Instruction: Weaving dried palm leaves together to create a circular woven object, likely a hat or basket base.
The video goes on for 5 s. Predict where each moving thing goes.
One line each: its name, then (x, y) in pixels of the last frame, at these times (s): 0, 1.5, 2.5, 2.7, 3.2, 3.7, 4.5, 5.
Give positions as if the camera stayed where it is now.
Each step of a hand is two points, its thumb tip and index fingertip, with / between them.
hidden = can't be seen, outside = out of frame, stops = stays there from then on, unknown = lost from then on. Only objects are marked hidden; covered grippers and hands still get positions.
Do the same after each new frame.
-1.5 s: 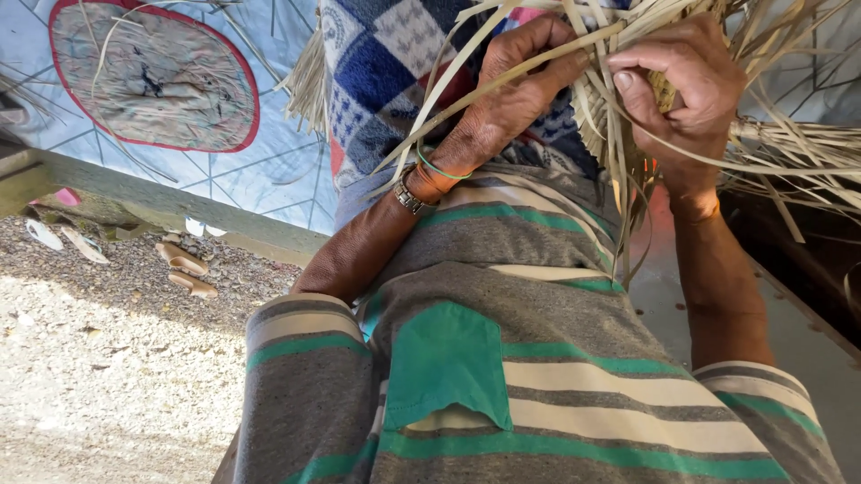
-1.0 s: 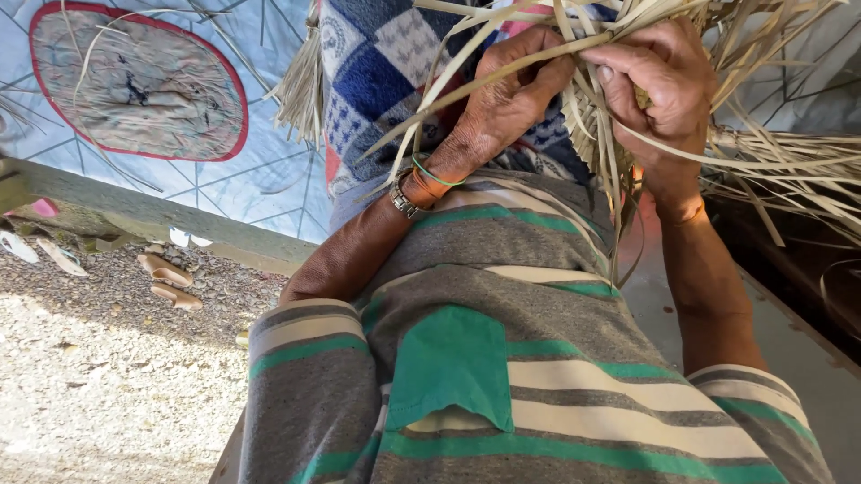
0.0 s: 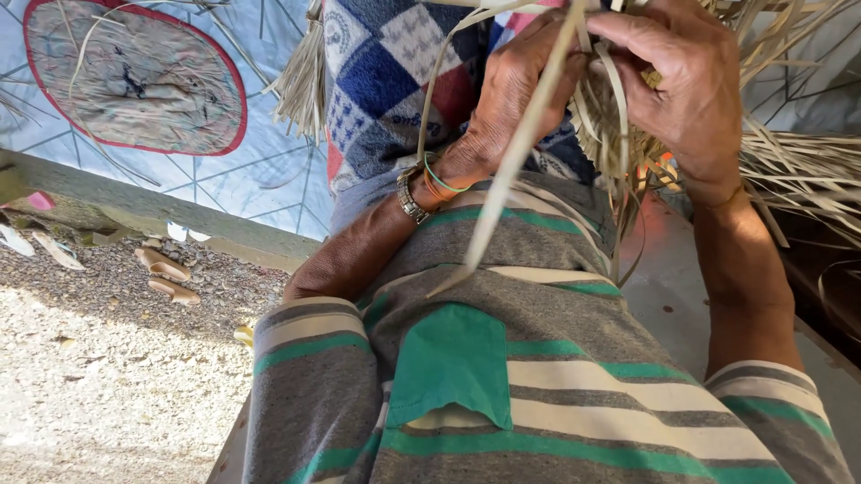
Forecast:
left hand: (574, 65)/(587, 44) (585, 60)/(579, 66) (585, 64)/(582, 71) (595, 67)/(582, 76) (591, 63)/(582, 68) (585, 62)/(580, 60) (571, 73)/(581, 45) (581, 74)/(585, 60)
right hand: (599, 62)/(590, 16) (595, 83)/(614, 54) (613, 60)/(626, 60) (608, 44)/(626, 44) (627, 36)/(645, 40) (609, 67)/(608, 54) (551, 93)/(579, 58) (599, 56)/(617, 51)

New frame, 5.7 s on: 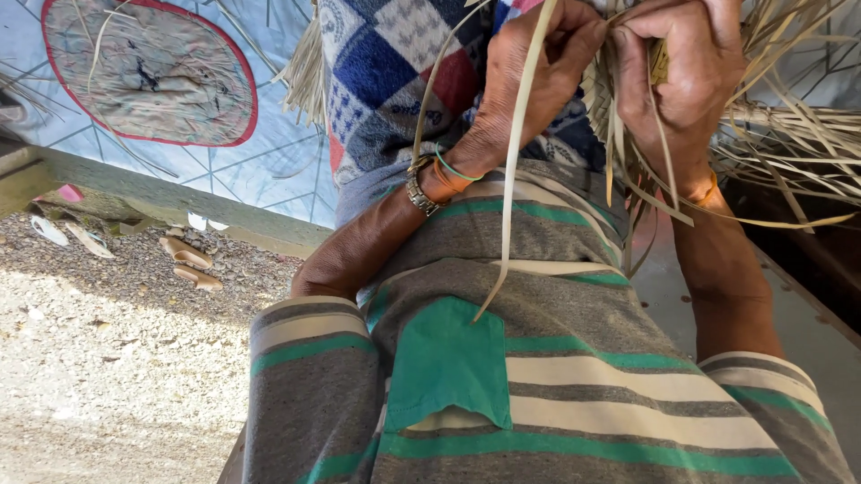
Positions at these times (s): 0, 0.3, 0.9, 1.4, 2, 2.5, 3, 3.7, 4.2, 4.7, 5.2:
partly woven palm leaf basket: (648, 67) (656, 72) (651, 73) (653, 84) (658, 75) (659, 70) (669, 69) (675, 68) (671, 75) (676, 70) (675, 68)
left hand: (596, 34)/(593, 36) (591, 35)/(586, 34) (591, 43)/(597, 37) (592, 54)/(596, 47) (606, 34)/(602, 42) (613, 25)/(604, 13) (623, 27)/outside (621, 24)/(622, 15) (619, 26)/(627, 19) (626, 20)/(620, 33) (630, 24)/(622, 32)
right hand: (617, 12)/(631, 23) outside (620, 51)/(618, 33) outside/(653, 2) (632, 48)/(643, 54) (634, 74)/(658, 76) (618, 76)/(644, 55) (616, 58)/(633, 55) (629, 59)/(656, 54) (629, 63)/(648, 65) (643, 75)/(648, 56)

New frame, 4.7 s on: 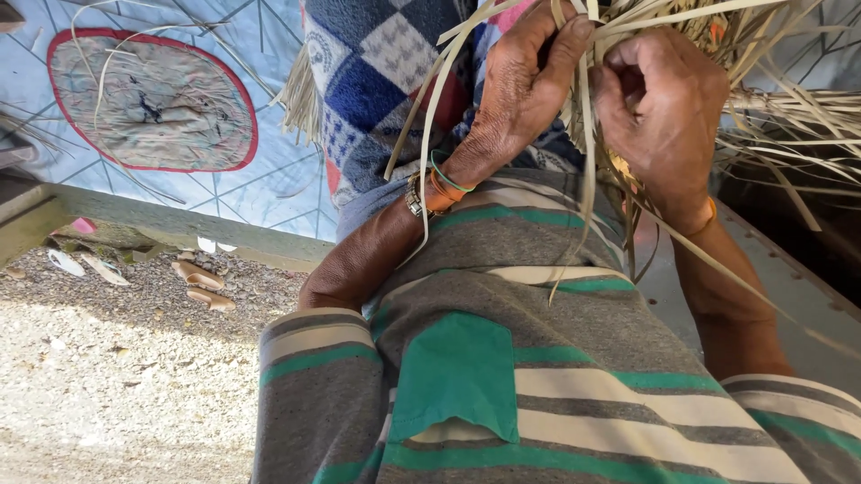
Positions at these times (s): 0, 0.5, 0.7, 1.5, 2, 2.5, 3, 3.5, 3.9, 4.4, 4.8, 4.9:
partly woven palm leaf basket: (640, 74) (639, 71) (638, 62) (635, 78) (632, 78) (627, 83) (628, 89) (626, 80) (632, 73) (635, 70) stops
left hand: (584, 30)/(581, 42) (588, 33)/(582, 41) (586, 27)/outside (588, 44)/(595, 27) (580, 49)/(579, 45) (575, 51)/(578, 44) (580, 51)/(582, 47) (578, 51)/(580, 47) (585, 47)/(585, 47) (593, 44)/(589, 43) (586, 55)/(581, 54) (579, 51)/(573, 59)
right hand: (596, 69)/(613, 70) (610, 80)/(612, 62) (608, 89)/(607, 75) (653, 7)/outside (633, 48)/(648, 70) (650, 55)/(667, 68) (624, 5)/(610, 17) (627, 52)/(618, 73) (620, 75)/(629, 80) (643, 54)/(638, 80) (578, 104)/(578, 106) (568, 104)/(575, 110)

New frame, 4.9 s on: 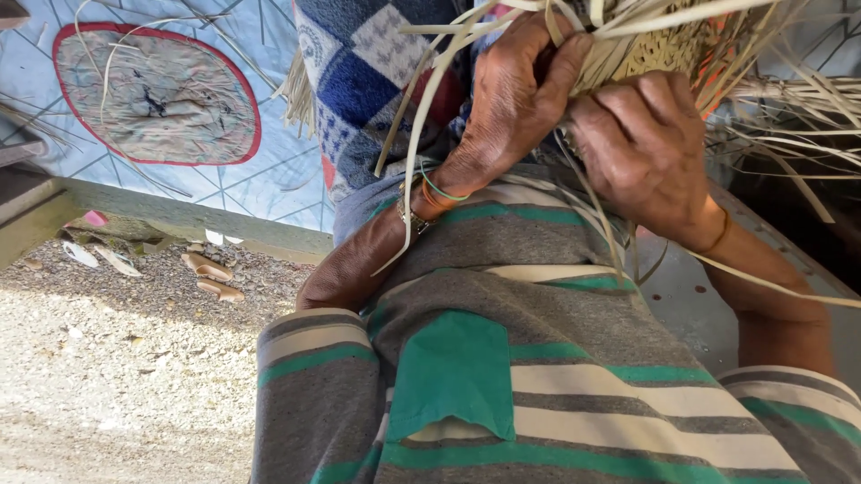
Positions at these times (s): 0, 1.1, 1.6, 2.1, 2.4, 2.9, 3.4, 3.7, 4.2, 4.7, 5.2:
partly woven palm leaf basket: (640, 59) (634, 77) (636, 77) (634, 77) (633, 80) (624, 81) (620, 77) (618, 77) (618, 76) (620, 75) (634, 77)
left hand: (580, 45)/(574, 53) (585, 40)/(578, 43) (580, 45)/(576, 39) (587, 45)/(595, 33) (565, 15)/(579, 45) (564, 57)/(571, 42) (550, 61)/(555, 50) (550, 65)/(547, 71) (551, 66)/(545, 76) (552, 66)/(543, 80) (571, 93)/(567, 76)
right hand: (570, 99)/(577, 105) (628, 20)/(621, 20) (592, 30)/(602, 25) (585, 27)/(608, 30) (588, 45)/(590, 32) (606, 39)/(619, 22) (603, 42)/(605, 30) (597, 54)/(599, 32) (587, 84)/(572, 60) (585, 86)/(585, 52) (613, 56)/(616, 35)

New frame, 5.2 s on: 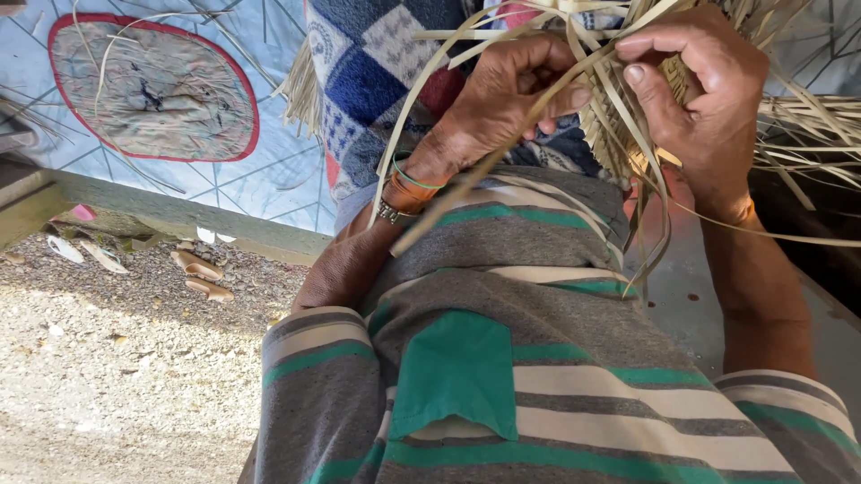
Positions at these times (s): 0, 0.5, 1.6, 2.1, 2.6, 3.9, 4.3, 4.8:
partly woven palm leaf basket: (643, 87) (641, 86) (639, 90) (636, 90) (638, 81) (599, 52) (602, 65) (610, 67)
left hand: (582, 101)/(577, 84) (566, 51)/(568, 93) (585, 78)/(587, 80) (586, 68)/(579, 86) (581, 66)/(599, 39) (494, 35)/(504, 37) (525, 76)/(527, 53) (537, 74)/(540, 56)
right hand: (623, 67)/(627, 47) (626, 56)/(631, 44) (602, 60)/(606, 57) (600, 24)/(624, 19) (618, 53)/outside (519, 94)/(529, 96) (544, 41)/(552, 18) (567, 120)/(566, 121)

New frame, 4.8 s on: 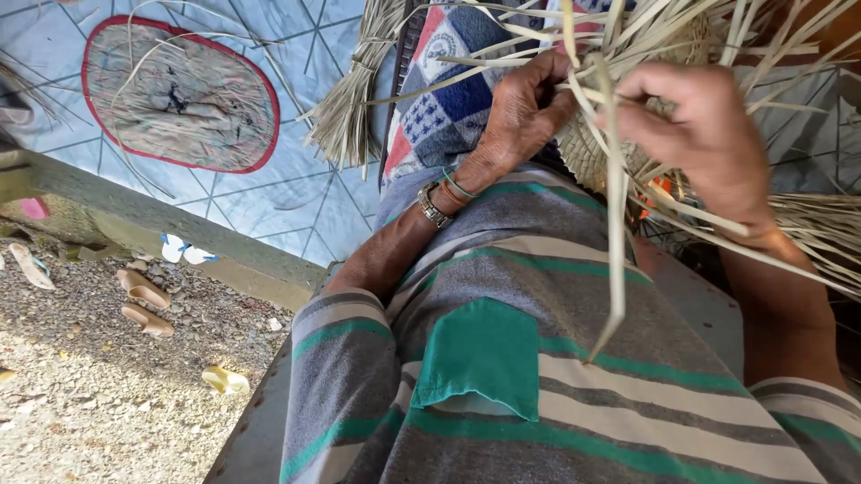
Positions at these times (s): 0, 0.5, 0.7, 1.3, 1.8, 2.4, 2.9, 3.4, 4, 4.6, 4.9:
left hand: (574, 100)/(581, 84) (578, 86)/(583, 80) (574, 85)/(581, 68) (582, 78)/(587, 77) (548, 56)/(570, 79) (574, 85)/(581, 91) (588, 69)/(588, 80) (577, 112)/(581, 50) (596, 68)/(590, 99) (599, 75)/(598, 74) (599, 48)/(611, 49)
right hand: (608, 121)/(605, 124) (586, 67)/(598, 57) (589, 66)/(597, 60) (591, 98)/(593, 96) (593, 76)/(601, 77) (592, 89)/(600, 83) (604, 43)/(605, 41) (602, 41)/(625, 29) (616, 90)/(613, 88) (612, 72)/(619, 66) (610, 62)/(612, 55)

